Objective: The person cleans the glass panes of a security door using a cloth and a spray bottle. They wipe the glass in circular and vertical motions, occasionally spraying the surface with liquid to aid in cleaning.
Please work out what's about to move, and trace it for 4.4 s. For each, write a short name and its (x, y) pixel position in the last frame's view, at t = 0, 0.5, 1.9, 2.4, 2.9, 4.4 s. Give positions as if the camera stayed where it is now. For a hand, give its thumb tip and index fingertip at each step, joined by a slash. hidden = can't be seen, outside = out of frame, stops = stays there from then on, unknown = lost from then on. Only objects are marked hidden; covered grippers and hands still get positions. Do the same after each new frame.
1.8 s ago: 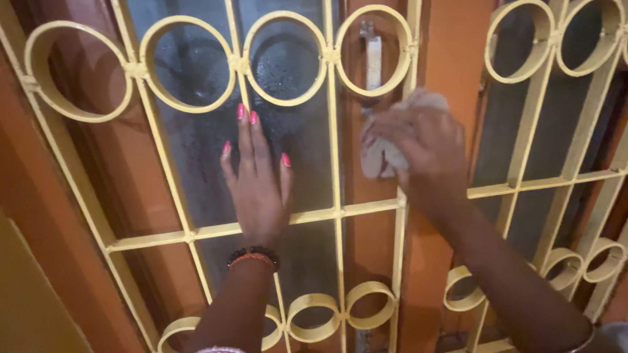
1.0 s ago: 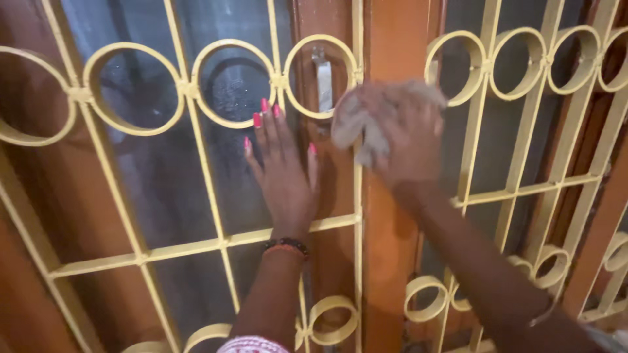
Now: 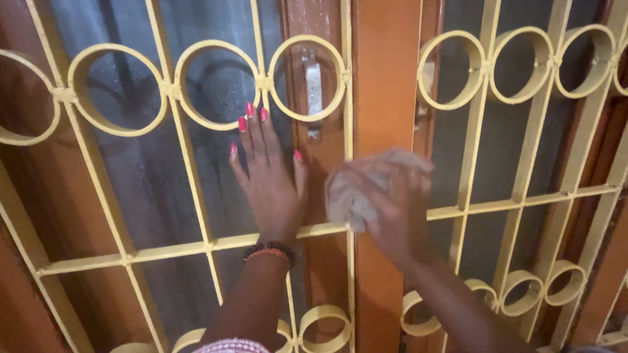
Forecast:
grey cleaning cloth: (365, 188) (364, 123) (378, 141) (374, 207) (368, 184) (380, 194)
left hand: (297, 154)/(262, 114) (297, 147)/(260, 108) (302, 136)/(274, 92) (299, 137)/(273, 89) (298, 146)/(272, 93) (300, 147)/(274, 92)
right hand: (357, 201)/(346, 174) (358, 137)/(342, 101) (384, 154)/(360, 135) (370, 222)/(359, 201) (349, 214)/(346, 179) (378, 209)/(361, 195)

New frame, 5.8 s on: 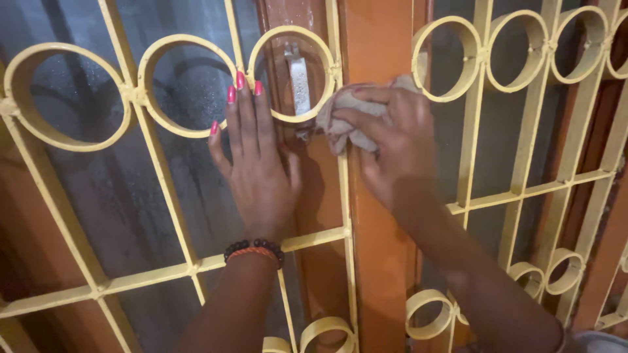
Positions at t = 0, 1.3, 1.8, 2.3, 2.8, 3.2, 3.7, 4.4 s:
grey cleaning cloth: (361, 116) (359, 116) (364, 135) (371, 119) (365, 204) (362, 103) (359, 161) (344, 183)
left hand: (285, 150)/(255, 92) (284, 152)/(265, 89) (288, 156)/(269, 91) (289, 157)/(273, 94) (287, 155)/(270, 92) (289, 163)/(275, 106) (277, 155)/(259, 88) (261, 157)/(255, 88)
right hand: (366, 142)/(344, 115) (357, 142)/(337, 114) (366, 154)/(350, 123) (382, 141)/(353, 115) (362, 233)/(341, 212) (354, 133)/(332, 104) (345, 194)/(332, 175) (327, 210)/(322, 197)

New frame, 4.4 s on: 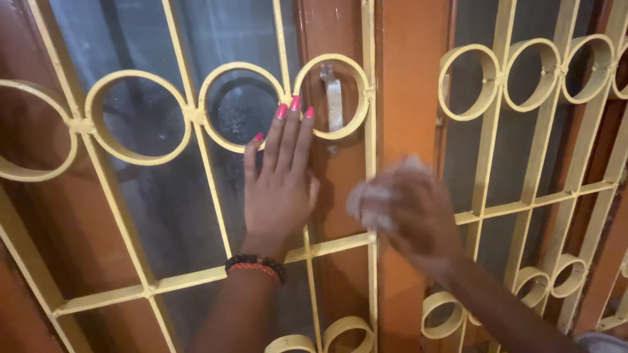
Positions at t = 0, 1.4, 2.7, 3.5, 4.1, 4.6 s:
grey cleaning cloth: (383, 196) (381, 220) (392, 153) (390, 178) (382, 155) (380, 211)
left hand: (303, 170)/(305, 110) (299, 154)/(266, 90) (318, 185)/(271, 110) (313, 190)/(268, 121) (311, 192)/(266, 125) (310, 192)/(266, 126)
right hand: (366, 220)/(364, 208) (368, 247)/(362, 237) (370, 176)/(369, 161) (369, 197)/(367, 188) (368, 177)/(367, 166) (365, 232)/(364, 225)

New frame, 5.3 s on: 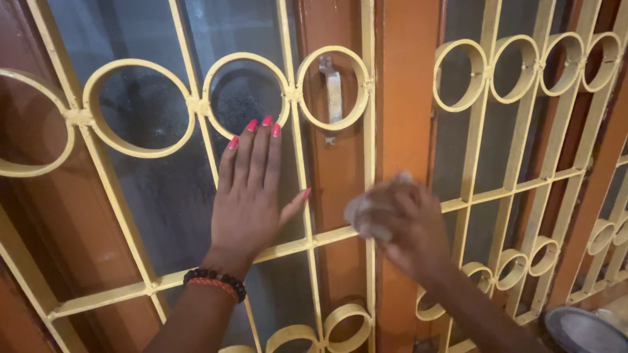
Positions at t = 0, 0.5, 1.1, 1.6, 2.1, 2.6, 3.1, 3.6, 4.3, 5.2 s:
grey cleaning cloth: (375, 209) (373, 188) (368, 187) (316, 167) (296, 214) (290, 138) (297, 227) (289, 190) (285, 173) (206, 204)
left hand: (310, 189)/(271, 126) (307, 190)/(270, 128) (305, 190)/(267, 128) (275, 181)/(247, 119) (245, 176)/(246, 130) (243, 179)/(246, 125) (236, 181)/(245, 128) (233, 180)/(242, 129) (229, 188)/(184, 118) (175, 201)/(144, 139)
right hand: (369, 234)/(363, 226) (359, 217)/(353, 206) (357, 213)/(342, 196) (306, 190)/(300, 165) (296, 234)/(283, 216) (289, 165)/(276, 138) (292, 253)/(286, 226) (283, 211)/(272, 201) (275, 182)/(269, 171) (203, 225)/(181, 195)

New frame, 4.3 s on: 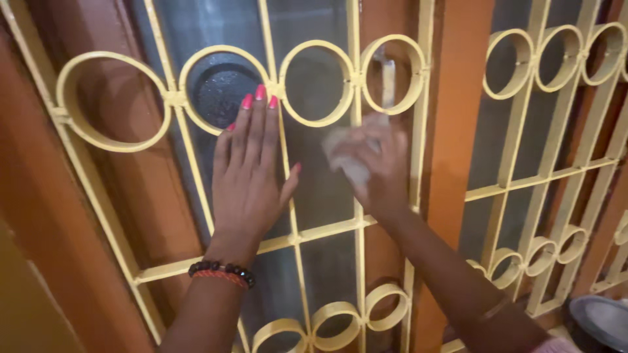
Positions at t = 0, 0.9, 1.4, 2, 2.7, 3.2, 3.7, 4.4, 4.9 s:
grey cleaning cloth: (351, 153) (281, 181) (280, 143) (282, 183) (281, 175) (284, 210) stops
left hand: (299, 166)/(268, 99) (254, 176)/(234, 118) (266, 209)/(230, 126) (267, 211)/(225, 126) (267, 210)/(225, 125) (267, 209)/(227, 125) (266, 208)/(226, 125) (273, 202)/(228, 124) (282, 200)/(226, 126)
right hand: (339, 162)/(338, 151) (275, 200)/(262, 171) (277, 161)/(270, 132) (279, 199)/(271, 178) (289, 189)/(273, 165) (278, 225)/(273, 201) (277, 226)/(270, 202) (281, 233)/(271, 208) (279, 221)/(270, 204)

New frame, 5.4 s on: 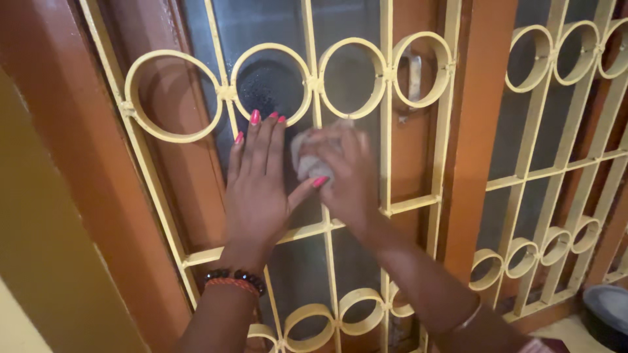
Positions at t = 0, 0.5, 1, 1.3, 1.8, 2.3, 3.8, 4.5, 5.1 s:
grey cleaning cloth: (316, 155) (355, 153) (391, 112) (395, 66) (385, 167) (390, 126) (396, 205) (401, 169) (382, 189)
left hand: (322, 179)/(277, 119) (330, 169)/(281, 114) (352, 155)/(336, 79) (350, 148)/(339, 79) (343, 155)/(339, 82) (339, 155)/(346, 94) (361, 222)/(318, 179) (365, 228)/(319, 178) (367, 241)/(321, 194)
right hand: (319, 172)/(306, 151) (358, 173)/(351, 140) (396, 140)/(385, 104) (385, 101)/(395, 41) (396, 188)/(383, 151) (396, 152)/(386, 108) (396, 230)/(376, 208) (406, 188)/(398, 160) (394, 207)/(382, 172)

